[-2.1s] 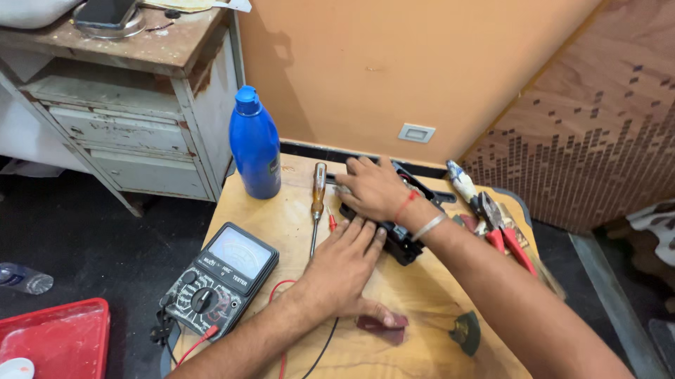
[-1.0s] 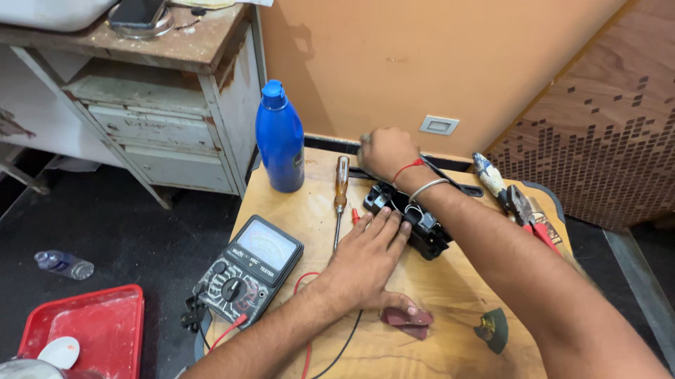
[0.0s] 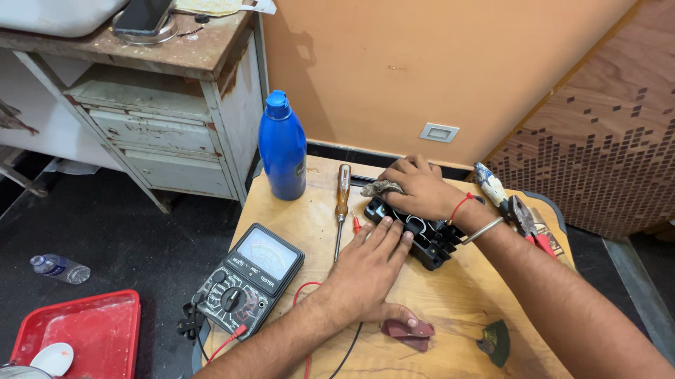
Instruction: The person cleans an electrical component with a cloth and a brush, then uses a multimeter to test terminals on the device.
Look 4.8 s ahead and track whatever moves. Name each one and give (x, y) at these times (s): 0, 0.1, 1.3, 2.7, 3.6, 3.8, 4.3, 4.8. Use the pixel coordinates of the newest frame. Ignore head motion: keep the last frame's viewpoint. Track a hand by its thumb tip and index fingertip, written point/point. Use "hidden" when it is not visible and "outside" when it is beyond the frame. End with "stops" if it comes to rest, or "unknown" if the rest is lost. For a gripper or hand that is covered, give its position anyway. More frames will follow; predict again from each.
black electrical component with terminals: (419, 226) (420, 228) (418, 226) (418, 219) (420, 210) (423, 210) (417, 203) (417, 203)
dirty grey-brown cloth: (380, 188) (380, 189) (380, 187) (389, 199) (450, 217) (453, 257) (433, 199) (427, 193)
left hand: (414, 325)/(404, 234) (414, 324)/(404, 233) (414, 320)/(405, 233) (409, 314)/(402, 233) (398, 288)/(405, 232) stops
right hand: (389, 199)/(381, 180) (391, 201)/(382, 180) (380, 192)/(383, 177) (405, 206)/(383, 201) (446, 243)/(436, 229) (472, 256)/(455, 248) (436, 240)/(414, 222) (436, 228)/(411, 211)

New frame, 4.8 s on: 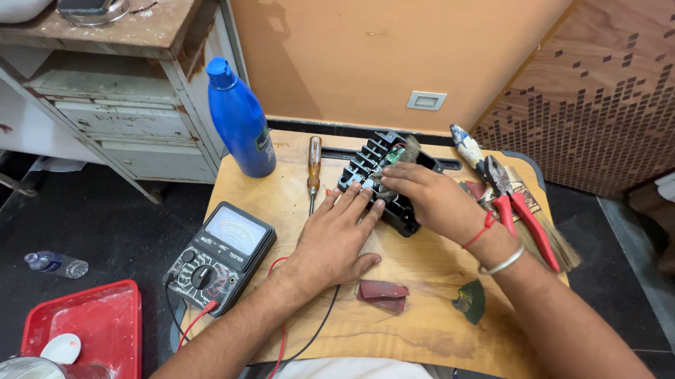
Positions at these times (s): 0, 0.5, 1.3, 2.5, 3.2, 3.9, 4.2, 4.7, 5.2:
black electrical component with terminals: (390, 174) (391, 183) (389, 183) (401, 179) (399, 176) (402, 180) stops
dirty grey-brown cloth: (401, 163) (422, 168) (415, 161) (444, 220) (454, 225) (465, 229) (519, 231) (467, 261) (464, 203)
left hand: (374, 259)/(378, 201) (376, 264)/(377, 204) (377, 265)/(379, 204) (389, 227)/(392, 182) (388, 221)/(385, 189) (402, 239)/(394, 188) (392, 243)/(396, 162) (401, 248)/(415, 171) (405, 243)/(410, 172)
right hand: (412, 197)/(385, 182) (427, 168)/(408, 152) (427, 172)/(407, 158) (424, 224)/(423, 196) (413, 220)/(396, 201) (447, 210)/(448, 192) (530, 220)/(536, 190) (469, 260)/(458, 238) (450, 235)/(432, 206)

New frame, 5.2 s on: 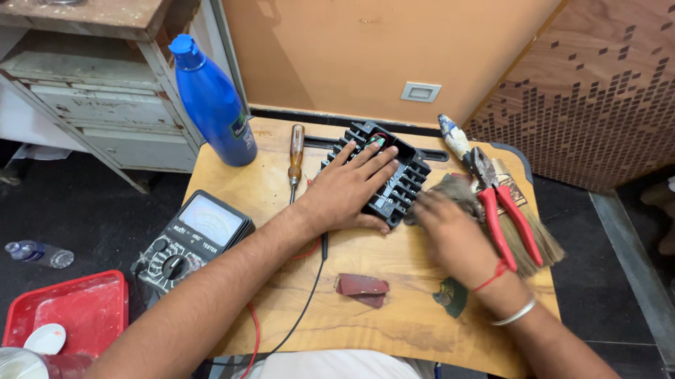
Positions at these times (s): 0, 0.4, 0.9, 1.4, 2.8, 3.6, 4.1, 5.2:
dirty grey-brown cloth: (448, 196) (436, 265) (424, 240) (440, 270) (484, 257) (305, 172) (292, 176) (248, 173)
wide paintbrush with worn handle: (496, 192) (496, 192) (496, 192) (496, 192) (496, 192) (496, 192) (496, 192) (555, 138)
red-handled pliers: (496, 198) (496, 198) (496, 198) (496, 198) (506, 197) (489, 224) (466, 276) (454, 255)
left hand: (387, 236)/(394, 163) (387, 235)/(393, 162) (376, 227)/(395, 161) (359, 226)/(403, 147) (456, 302)/(460, 241) (267, 190)/(280, 161) (269, 194)/(272, 187) (348, 225)/(355, 129)
right hand: (433, 228)/(416, 199) (455, 271)/(429, 272) (395, 260)/(376, 243) (457, 271)/(444, 236) (478, 170)/(486, 136) (464, 193)/(471, 163) (433, 226)/(441, 194) (530, 189)/(537, 118)

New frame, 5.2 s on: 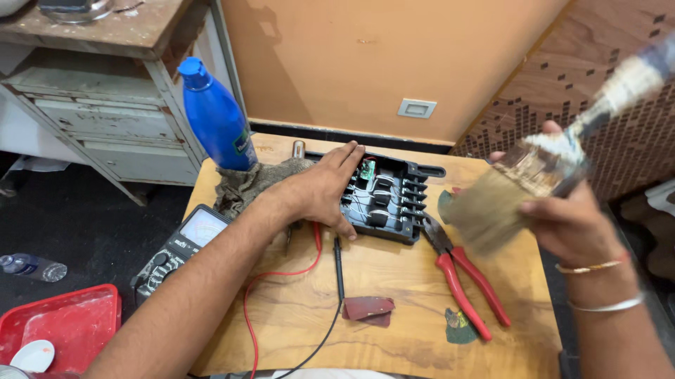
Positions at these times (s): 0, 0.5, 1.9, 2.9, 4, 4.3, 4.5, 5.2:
black electrical component with terminals: (380, 196) (368, 181) (379, 204) (388, 202) (392, 207) (389, 203) (389, 207) (372, 190)
wide paintbrush with worn handle: (548, 158) (401, 173) (376, 173) (478, 121) (432, 112) (468, 109) (424, 123) (427, 183)
left hand: (350, 237)/(358, 144) (348, 232)/(349, 132) (343, 233)/(349, 133) (347, 236)/(363, 150) (348, 236)/(357, 146) stops
right hand: (527, 204)/(533, 136) (396, 223)/(399, 145) (371, 200)/(394, 121) (448, 160)/(482, 87) (393, 135)/(438, 76) (447, 141)/(472, 84) (387, 142)/(447, 84) (405, 219)/(429, 148)

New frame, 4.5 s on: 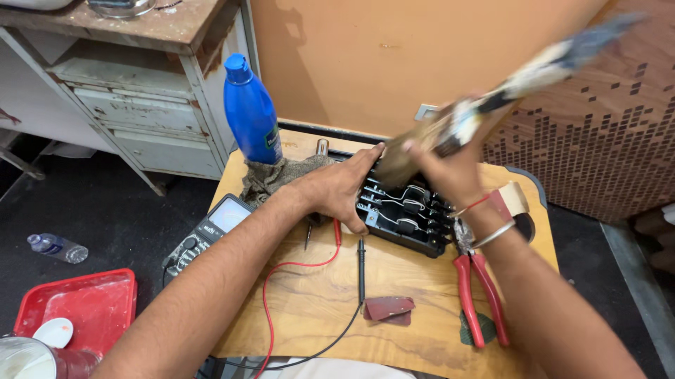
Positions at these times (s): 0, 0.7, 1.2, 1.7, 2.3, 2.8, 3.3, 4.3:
black electrical component with terminals: (406, 207) (389, 190) (406, 203) (406, 206) (406, 206) (412, 207) (418, 208) (406, 184)
dirty grey-brown cloth: (278, 178) (278, 178) (278, 178) (301, 180) (343, 156) (499, 193) (523, 235) (494, 266)
wide paintbrush with worn handle: (454, 124) (456, 181) (527, 208) (515, 229) (523, 228) stops
left hand: (363, 233)/(380, 142) (362, 230)/(379, 143) (362, 236)/(384, 140) (320, 232)/(317, 196) (338, 161)/(337, 150) (436, 272)/(466, 214) (381, 238)/(420, 160) (382, 239)/(403, 128)
right hand: (409, 142)/(472, 88) (425, 219)/(453, 150) (497, 236)/(550, 195) (487, 261)/(515, 239) (450, 272)/(470, 235) (571, 171)/(555, 169) (488, 233)/(499, 212) (480, 224)/(477, 212)

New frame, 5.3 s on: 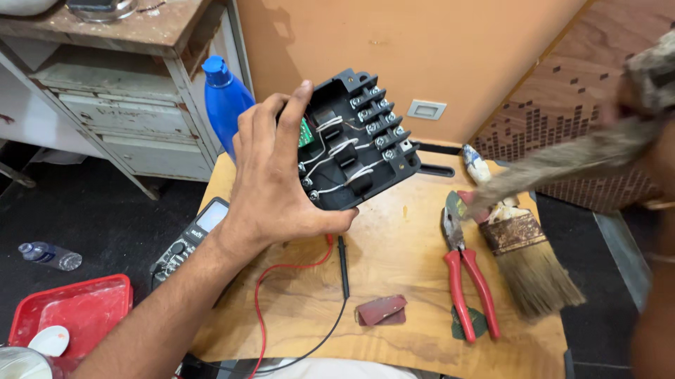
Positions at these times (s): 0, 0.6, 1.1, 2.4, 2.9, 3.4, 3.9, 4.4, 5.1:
black electrical component with terminals: (348, 142) (361, 181) (401, 215) (388, 211) (395, 200) (377, 206) stops
dirty grey-brown cloth: (591, 142) (502, 232) (511, 246) stops
black analog multimeter: (194, 240) (194, 240) (194, 240) (194, 240) (217, 242) (205, 256) (205, 256) (222, 245) (290, 228)
red multimeter probe: (330, 241) (330, 241) (330, 241) (330, 241) (330, 241) (309, 210) (326, 209) (183, 210) (262, 194)
black multimeter probe: (344, 267) (344, 267) (344, 267) (344, 267) (344, 267) (344, 267) (332, 268) (297, 207) (300, 159)
left hand: (345, 210)/(306, 86) (354, 247)/(335, 130) (404, 282)/(383, 170) (372, 213)/(378, 205) (245, 253)/(214, 184) (321, 251)/(316, 238) (330, 234)/(317, 228) (188, 233)/(177, 228) (263, 225)/(254, 214)
right hand: (637, 92)/(602, 102) (488, 203)/(520, 171) (434, 222)/(427, 200) (430, 196)/(422, 182) (431, 194)/(440, 173) (408, 215)/(429, 189) (344, 283)/(348, 252) (333, 241)/(316, 221) (337, 188)/(325, 183)

